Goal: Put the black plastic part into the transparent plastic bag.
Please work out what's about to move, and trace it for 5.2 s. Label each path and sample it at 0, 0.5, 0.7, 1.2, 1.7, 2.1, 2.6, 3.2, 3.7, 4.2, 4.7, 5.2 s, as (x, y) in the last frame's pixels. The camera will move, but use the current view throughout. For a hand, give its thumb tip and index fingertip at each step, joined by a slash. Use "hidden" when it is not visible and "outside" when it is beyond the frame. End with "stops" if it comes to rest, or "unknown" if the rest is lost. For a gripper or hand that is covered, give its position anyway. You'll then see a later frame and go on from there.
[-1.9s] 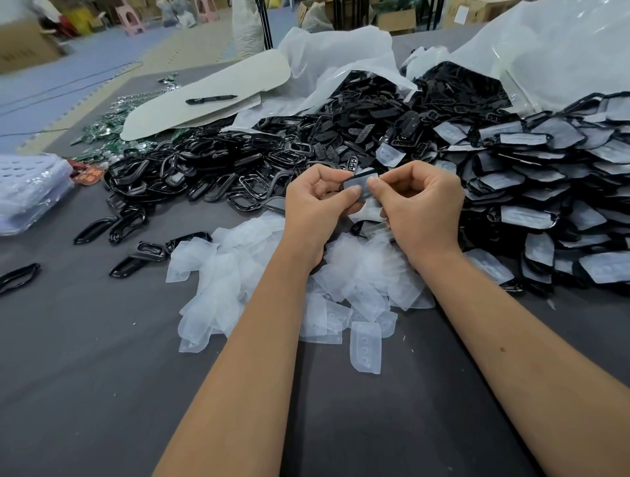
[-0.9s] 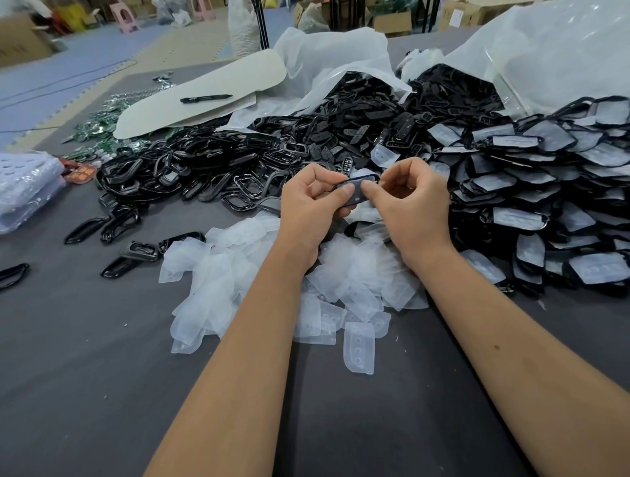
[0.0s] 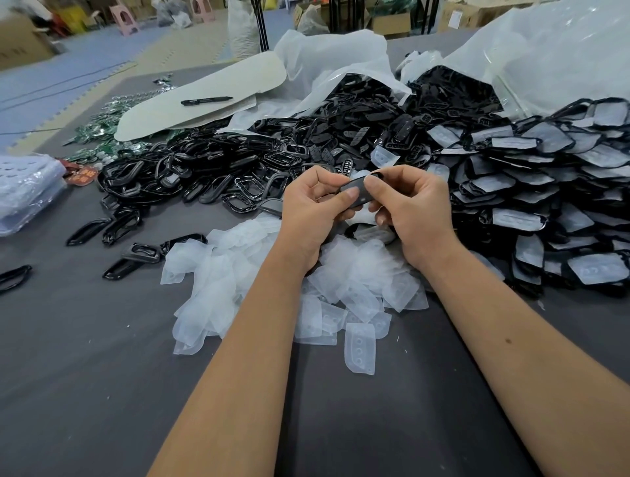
black key fob shell: (358, 190) (360, 189) (357, 188) (356, 192) (358, 195) (359, 194) (358, 194) (338, 176) (348, 174) (350, 172) (347, 174) (375, 163)
left hand: (354, 195)/(344, 189) (355, 197)/(345, 189) (352, 198)/(346, 187) (347, 195)/(341, 190) (352, 195)/(345, 193) (356, 193)/(348, 194) (351, 190)/(347, 188) (314, 162)/(335, 179) (336, 177)/(340, 179) (343, 179)/(345, 181) (341, 180)/(341, 183) (365, 170)/(367, 169)
right hand: (367, 183)/(369, 184) (373, 185)/(374, 187) (372, 184)/(373, 182) (369, 187)/(369, 187) (366, 190)/(368, 188) (367, 190)/(366, 188) (373, 189)/(361, 183) (355, 187)/(353, 180) (363, 189)/(356, 170) (361, 193)/(367, 172) (362, 185)/(363, 175) (389, 173)/(394, 149)

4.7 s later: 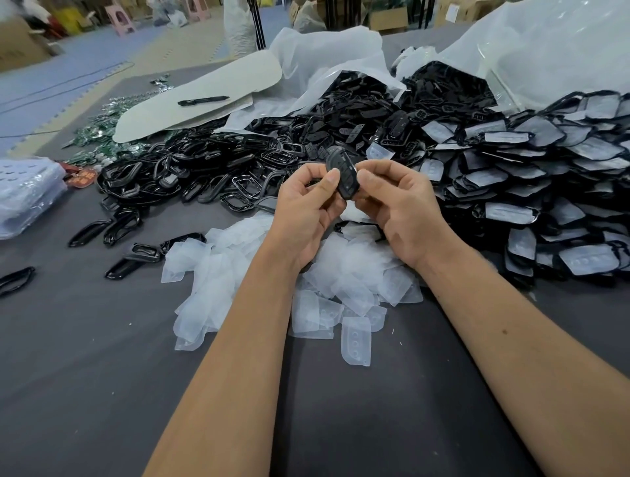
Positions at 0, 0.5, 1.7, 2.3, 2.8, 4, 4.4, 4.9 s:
black key fob shell: (342, 171) (369, 160) hidden hidden hidden hidden hidden hidden
black key fob frame: hidden hidden hidden hidden (236, 168) (346, 189) stops
black button insert: hidden hidden hidden hidden hidden (368, 179) (373, 170) (347, 186)
left hand: (336, 178)/(336, 180) (360, 167)/(361, 166) (246, 205)/(256, 181) (255, 205)/(236, 189) (237, 173)/(238, 151) (328, 189)/(336, 186) (322, 190)/(328, 181) (325, 194)/(336, 182)
right hand: (357, 182)/(357, 172) (382, 170)/(387, 146) (322, 187)/(304, 189) (327, 183)/(315, 188) (341, 197)/(331, 198) (373, 165)/(374, 179) (375, 180)/(369, 158) (354, 185)/(364, 184)

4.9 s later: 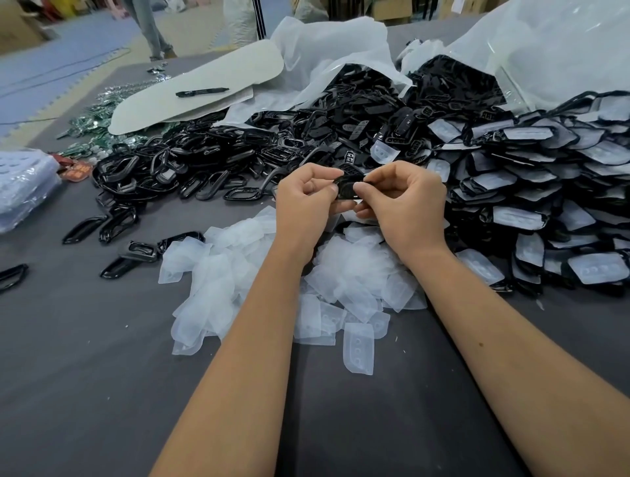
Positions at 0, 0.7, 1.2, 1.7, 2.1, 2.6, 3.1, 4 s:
black key fob frame: (348, 187) (356, 181) (357, 183) (325, 162) (308, 165) (325, 177) (331, 176) (304, 163)
translucent silicone pad: hidden hidden hidden hidden (316, 257) (351, 185) (365, 177) (353, 202)
left hand: (328, 194)/(339, 182) (344, 188)/(340, 184) (345, 186)/(348, 188) (312, 170)/(314, 174) (299, 174)/(304, 164) (315, 184)/(320, 175) (320, 184)/(328, 167) (299, 174)/(300, 157)
right hand: (358, 185)/(369, 185) (359, 180)/(370, 184) (367, 183)/(371, 184) (335, 193)/(351, 187) (311, 253)/(322, 247) (359, 181)/(364, 187) (374, 165)/(380, 179) (367, 196)/(345, 193)

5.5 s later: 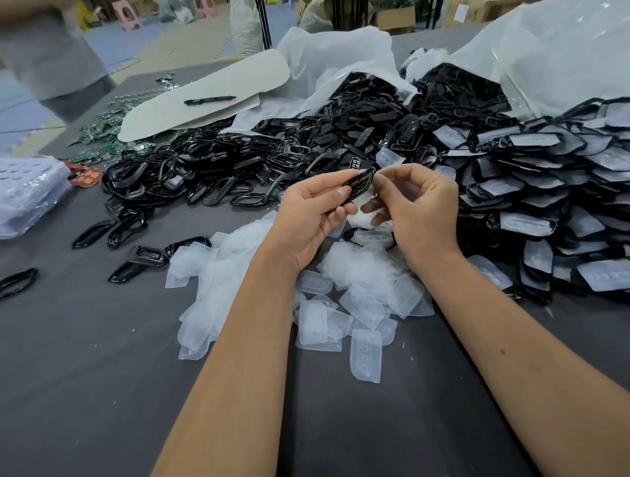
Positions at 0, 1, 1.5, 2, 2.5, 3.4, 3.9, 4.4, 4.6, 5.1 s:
black key fob frame: (358, 185) (337, 172) (341, 180) (351, 185) (353, 191) (357, 191) stops
translucent silicone pad: (369, 196) (382, 165) (373, 178) (360, 187) (358, 192) stops
left hand: (347, 194)/(358, 176) (330, 187)/(334, 168) (336, 190)/(340, 175) (334, 193)/(350, 174) (353, 196)/(362, 179) (349, 192)/(354, 181) (355, 194)/(363, 184) (353, 189)/(358, 182) (359, 195)/(356, 184) (357, 193)/(357, 182)
right hand: (376, 179)/(375, 183) (400, 162)/(391, 167) (383, 176)/(392, 161) (375, 181)/(376, 183) (374, 182)/(378, 191) (372, 182)/(379, 191) (365, 188)/(372, 186) (375, 184)/(370, 185) (369, 184)/(372, 190) (384, 178)/(372, 188)

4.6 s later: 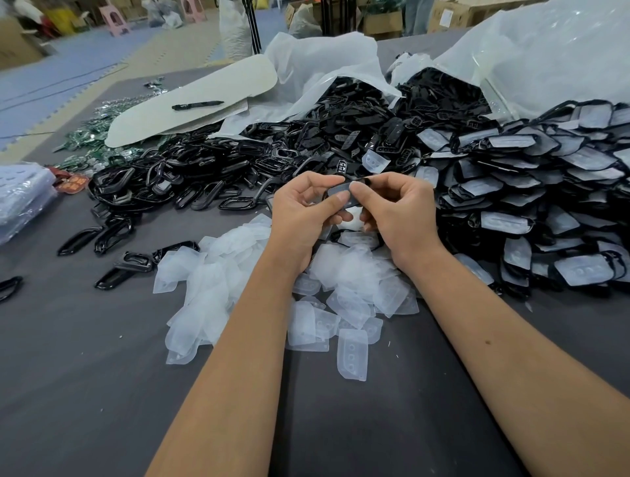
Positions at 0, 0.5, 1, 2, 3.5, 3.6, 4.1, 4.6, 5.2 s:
black key fob frame: (348, 192) (346, 194) (332, 191) (332, 196) (335, 177) (335, 177) (338, 179) (343, 186) (364, 166)
translucent silicone pad: (348, 194) (347, 195) (332, 192) (333, 197) hidden hidden hidden hidden hidden
left hand: (345, 197)/(341, 187) (343, 196)/(343, 185) (328, 196)/(327, 185) (333, 198)/(331, 189) (324, 182)/(329, 179) (328, 185)/(330, 181) (331, 186)/(334, 191) (337, 189)/(338, 194) (355, 169)/(356, 171)
right hand: (355, 186)/(357, 192) (368, 180)/(358, 190) (342, 196)/(342, 191) (351, 193)/(349, 197) (349, 197)/(348, 182) (349, 196)/(348, 183) (350, 198)/(356, 176) (354, 197)/(354, 174) (377, 178)/(379, 152)

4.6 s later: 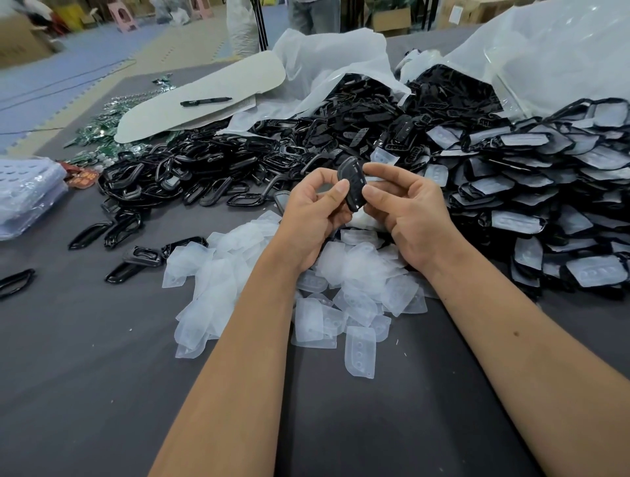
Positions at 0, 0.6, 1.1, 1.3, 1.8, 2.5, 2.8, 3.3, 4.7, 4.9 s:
black key fob frame: (351, 183) (373, 163) (553, 120) (557, 127) hidden hidden hidden hidden hidden hidden
black key fob frame: hidden hidden hidden hidden hidden (267, 195) (266, 178) (304, 175) (323, 182) (327, 183)
black button insert with white icons: hidden hidden hidden hidden hidden hidden hidden (341, 170) (363, 180) (356, 179)
left hand: (345, 186)/(347, 191) (364, 166)/(366, 168) (530, 128)/(534, 105) (531, 125)/(528, 106) (314, 179)/(319, 170) (258, 209)/(255, 203) (270, 176)/(258, 169) (306, 183)/(304, 167) (320, 186)/(309, 187) (324, 191)/(317, 183)
right hand: (362, 194)/(363, 171) (386, 175)/(389, 149) (593, 114)/(570, 105) (604, 118)/(569, 113) (368, 174)/(353, 176) (340, 174)/(331, 146) (341, 158)/(329, 153) (341, 167)/(341, 142) (367, 177)/(379, 182) (365, 181)/(376, 172)

